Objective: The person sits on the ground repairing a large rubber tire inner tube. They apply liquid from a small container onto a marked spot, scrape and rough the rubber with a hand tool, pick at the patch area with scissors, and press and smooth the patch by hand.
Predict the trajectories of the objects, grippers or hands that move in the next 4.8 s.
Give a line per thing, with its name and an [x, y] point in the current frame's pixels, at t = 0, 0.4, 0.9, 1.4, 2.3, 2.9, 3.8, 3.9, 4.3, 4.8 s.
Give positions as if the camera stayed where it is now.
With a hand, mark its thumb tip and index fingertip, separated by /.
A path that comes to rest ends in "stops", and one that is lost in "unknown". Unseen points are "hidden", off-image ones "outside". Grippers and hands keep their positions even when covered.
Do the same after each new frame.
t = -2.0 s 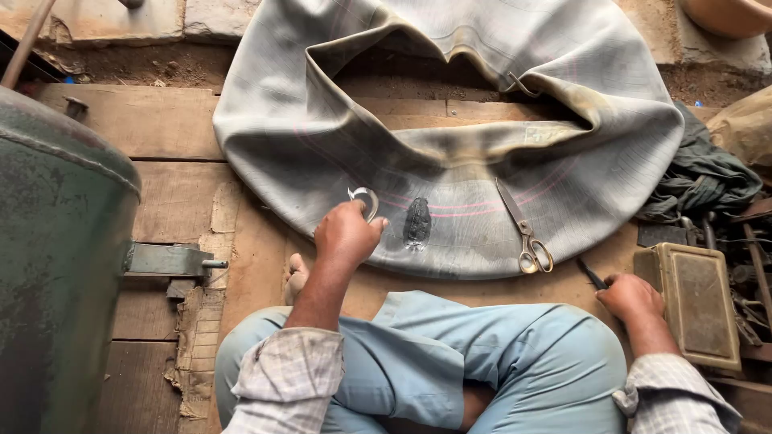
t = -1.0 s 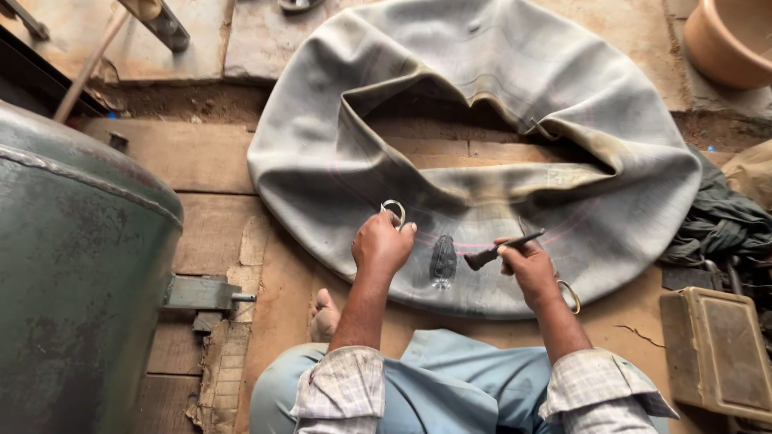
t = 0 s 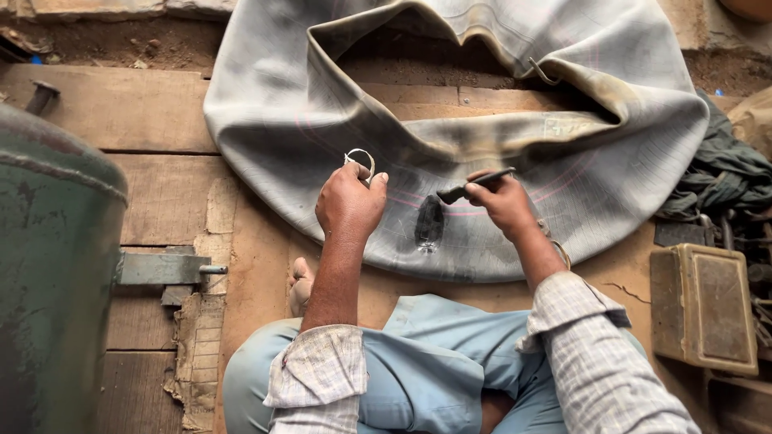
dark metal spike tool: [474, 184] [462, 196] [470, 199] [459, 221] [444, 254] [454, 254] [461, 204] [477, 193] [464, 199] [481, 197]
black rubber patch strip: [359, 166] [357, 167] [343, 159] [347, 160] [345, 162] [345, 162] stops
curled white backing strip: [359, 162] [358, 162] [343, 155] [347, 155] [344, 157] [347, 157] stops
left hand: [383, 177]/[367, 181] [381, 174]/[366, 178] [366, 169]/[352, 174] [370, 169]/[356, 175] [369, 172]/[355, 178] stops
right hand: [464, 194]/[463, 187] [461, 191]/[461, 186] [465, 196]/[466, 191] [457, 217]/[457, 211] [442, 257]/[436, 242] [455, 256]/[443, 240] [471, 193]/[465, 190] [476, 190]/[472, 187] [473, 190]/[466, 187] [487, 188]/[479, 188]

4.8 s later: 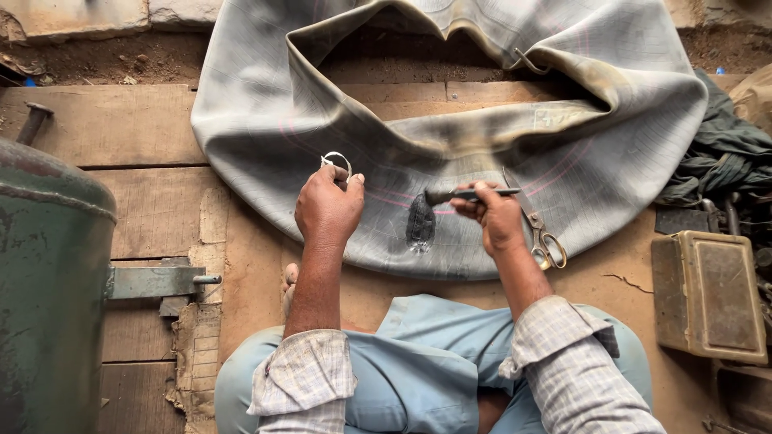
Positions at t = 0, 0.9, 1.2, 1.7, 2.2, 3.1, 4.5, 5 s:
dark metal spike tool: [470, 194] [510, 191] [587, 198] stops
black rubber patch strip: [337, 169] [350, 175] [358, 184] [409, 204] [451, 191] [523, 170] [423, 208] [424, 214]
curled white backing strip: [337, 164] [349, 164] [351, 167] [395, 183] [424, 202] [266, 178] [243, 181] [243, 181]
left hand: [359, 179]/[346, 182] [350, 161]/[364, 166] [349, 166]/[370, 162] [399, 202]/[418, 187] [441, 209]/[430, 195] [287, 171]/[274, 171] [407, 196]/[410, 196] [411, 208]/[412, 203]
right hand: [479, 183]/[471, 183] [517, 173]/[520, 173] [581, 182]/[612, 168] [415, 220]/[416, 200] [460, 192]/[454, 189] [548, 169]/[543, 160] [434, 215]/[434, 207] [440, 223]/[436, 215]

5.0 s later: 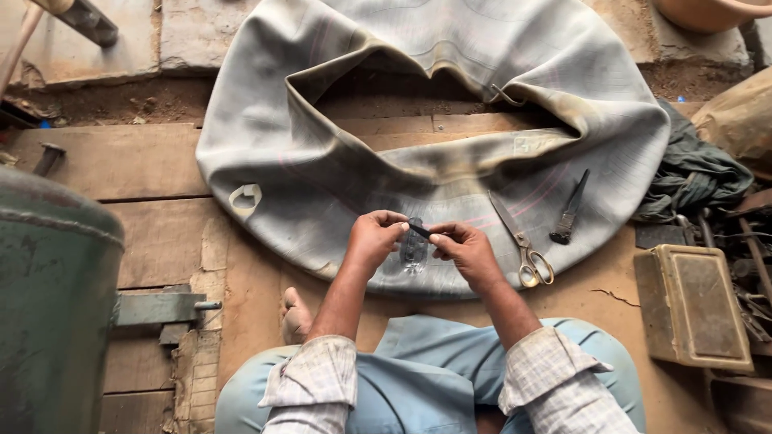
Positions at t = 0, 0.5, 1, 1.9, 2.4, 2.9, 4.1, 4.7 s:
black rubber patch strip: [419, 230] [423, 239] [420, 302] [447, 395] [454, 376] [460, 339] [444, 260] [447, 280]
left hand: [406, 225]/[407, 221] [405, 229]/[404, 230] [390, 302]/[393, 294] [341, 414]/[348, 399] [391, 386]/[395, 376] [359, 344]/[364, 337] [411, 255]/[413, 244] [443, 279]/[435, 247]
right hand: [434, 238]/[430, 231] [443, 244]/[437, 239] [449, 299]/[446, 295] [553, 386]/[543, 375] [520, 377]/[512, 368] [559, 332]/[553, 324] [490, 261]/[481, 243] [452, 291]/[443, 278]

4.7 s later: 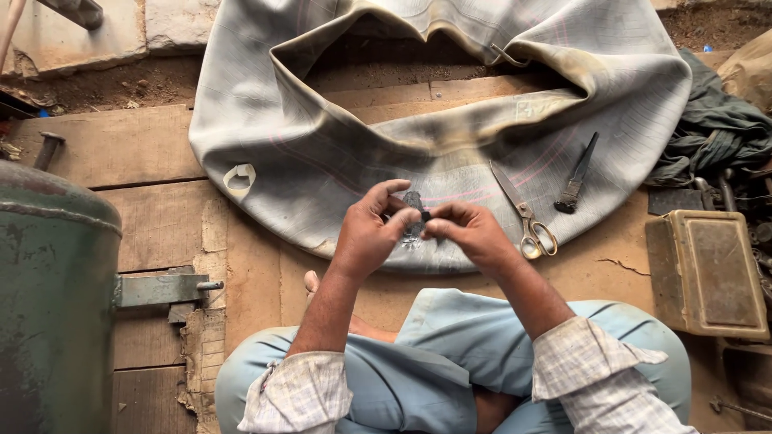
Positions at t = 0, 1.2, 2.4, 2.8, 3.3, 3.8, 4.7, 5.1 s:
black rubber patch strip: [423, 217] [490, 180] [459, 215] [420, 231] [420, 220] stops
left hand: [416, 213]/[409, 185] [407, 199]/[399, 206] [402, 196]/[399, 208] [397, 192]/[393, 198] [408, 189]/[397, 189] [409, 189]/[397, 190] [413, 190]/[397, 191] [416, 192]/[395, 190]
right hand: [430, 229]/[422, 218] [493, 169]/[490, 168] [457, 196]/[453, 191] [420, 208]/[423, 206] [422, 201]/[426, 201] stops

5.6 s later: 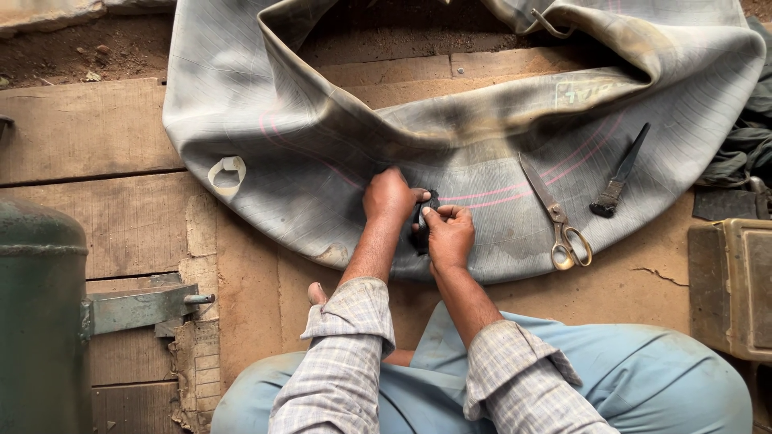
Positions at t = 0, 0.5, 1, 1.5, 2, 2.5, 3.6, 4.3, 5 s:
black rubber patch strip: [422, 219] [418, 225] [418, 225] [411, 250] [422, 229] [421, 232] stops
left hand: [429, 196]/[402, 190] [431, 198]/[402, 188] [430, 197]/[400, 187] [431, 197]/[401, 187] [428, 197]/[401, 188] [427, 201]/[402, 191] [427, 210]/[407, 186] [428, 207]/[404, 183] [423, 212]/[407, 188]
right hand: [429, 207]/[440, 208] [416, 233]/[433, 227] [417, 235]/[421, 232] [397, 292]/[405, 301] [423, 257]/[423, 254] [422, 256]/[420, 263] [416, 257]/[415, 269] stops

